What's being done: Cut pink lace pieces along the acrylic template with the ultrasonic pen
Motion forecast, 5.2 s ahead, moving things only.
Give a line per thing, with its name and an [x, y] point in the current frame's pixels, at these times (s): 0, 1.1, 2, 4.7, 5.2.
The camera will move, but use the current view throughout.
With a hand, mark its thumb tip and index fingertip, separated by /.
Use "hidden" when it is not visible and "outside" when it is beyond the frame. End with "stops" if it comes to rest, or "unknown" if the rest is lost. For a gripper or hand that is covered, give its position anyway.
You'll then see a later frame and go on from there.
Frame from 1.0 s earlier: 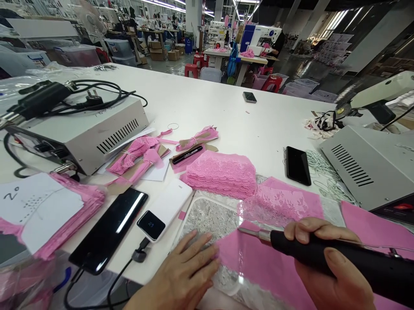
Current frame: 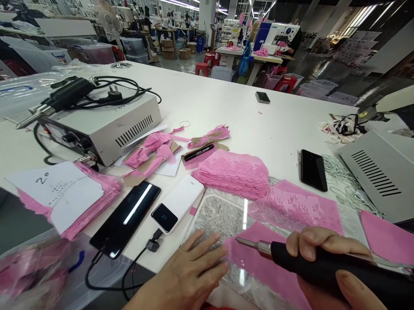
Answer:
black ultrasonic pen: [336, 270] outside outside outside outside
left hand: [214, 276]/[229, 266] [208, 255]/[226, 255] [220, 247]/[234, 247] unknown
right hand: [339, 263]/[326, 252] outside/[403, 255] [400, 259]/[396, 249] outside outside

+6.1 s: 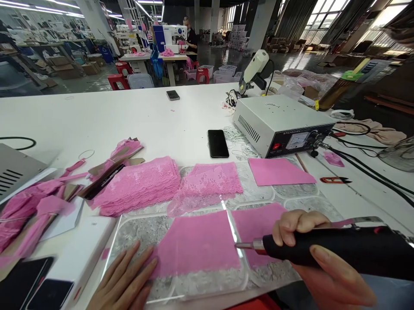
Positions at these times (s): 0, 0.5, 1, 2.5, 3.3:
black ultrasonic pen: [336, 250] [342, 251] [337, 218] [328, 190] [361, 180]
left hand: [142, 286]/[157, 260] [141, 286]/[157, 260] [149, 283]/[163, 258] [242, 251]/[251, 230] [239, 244]/[249, 227]
right hand: [316, 244]/[304, 233] [313, 243]/[303, 235] [309, 210]/[304, 201] [304, 190]/[297, 182] [326, 178]/[323, 171]

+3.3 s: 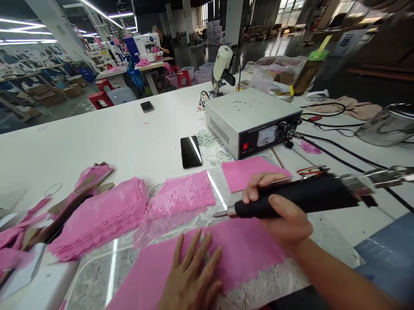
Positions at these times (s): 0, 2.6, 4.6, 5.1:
black ultrasonic pen: [301, 196] outside [402, 226] [386, 223]
right hand: [270, 195]/[266, 188] outside [355, 216]/[346, 204] [344, 213]/[338, 204]

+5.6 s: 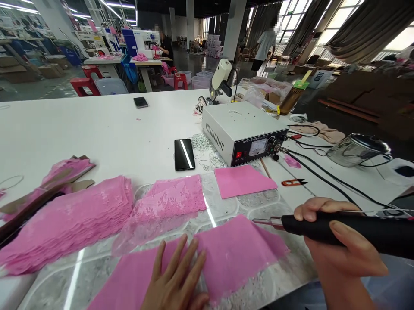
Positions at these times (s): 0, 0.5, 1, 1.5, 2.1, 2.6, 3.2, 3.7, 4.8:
black ultrasonic pen: [349, 230] [351, 230] [324, 231] [301, 232] [282, 239] [273, 243] [259, 277] [259, 287] [360, 272]
left hand: [200, 278]/[206, 254] [201, 278]/[206, 254] [199, 279]/[207, 254] [203, 282]/[207, 255] [207, 289]/[206, 257] [204, 287]/[205, 255] [164, 291]/[195, 256] [166, 298]/[197, 257] [186, 286]/[206, 271]
right hand: [328, 221]/[326, 212] [325, 222]/[320, 213] [315, 223]/[309, 213] [292, 223]/[286, 213] [282, 227]/[280, 217] [264, 229]/[261, 222] [258, 258]/[251, 246] [261, 263]/[254, 252] [365, 253]/[364, 246]

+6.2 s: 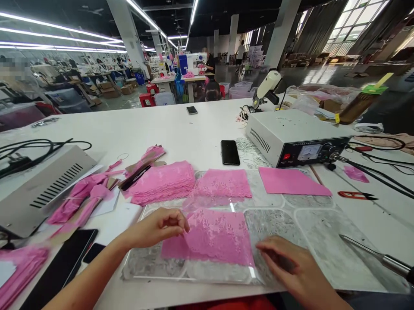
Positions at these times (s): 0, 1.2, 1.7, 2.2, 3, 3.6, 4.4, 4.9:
pink lined lace panel: [213, 236] [212, 241] [190, 199] [163, 178] stops
sheer pink lace piece: [213, 191] [213, 191] [213, 191] [213, 191] [216, 188] [221, 187] [278, 224] [289, 225]
left hand: [187, 228]/[184, 233] [169, 264]/[171, 259] [150, 182]/[150, 188] [143, 190]/[147, 191] [186, 206]/[187, 209] [213, 200]/[215, 184] [227, 202]/[231, 205] [215, 193]/[215, 187]

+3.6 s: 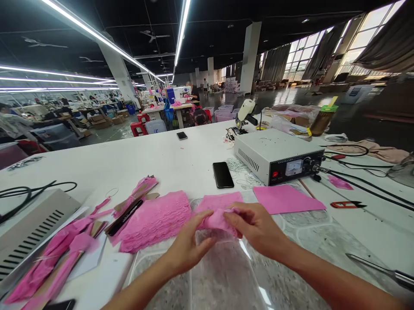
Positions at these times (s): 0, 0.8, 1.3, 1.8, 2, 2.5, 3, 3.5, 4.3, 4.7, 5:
sheer pink lace piece: [219, 220] [286, 253] [297, 255] stops
sheer pink lace piece: [220, 201] [220, 201] [223, 209] [220, 209] [220, 209] [218, 209] [213, 264] [218, 284] [220, 267] stops
left hand: [213, 235]/[213, 215] [229, 234]/[233, 236] [215, 224]/[214, 217] unknown
right hand: [225, 211]/[235, 230] [313, 246]/[310, 247] [238, 222]/[236, 229] [223, 224]/[224, 222] [221, 216]/[220, 221] [232, 216]/[226, 215] [248, 274]/[235, 277] [268, 232]/[258, 233] [281, 202]/[272, 199] [280, 205]/[270, 202] [275, 207]/[272, 205]

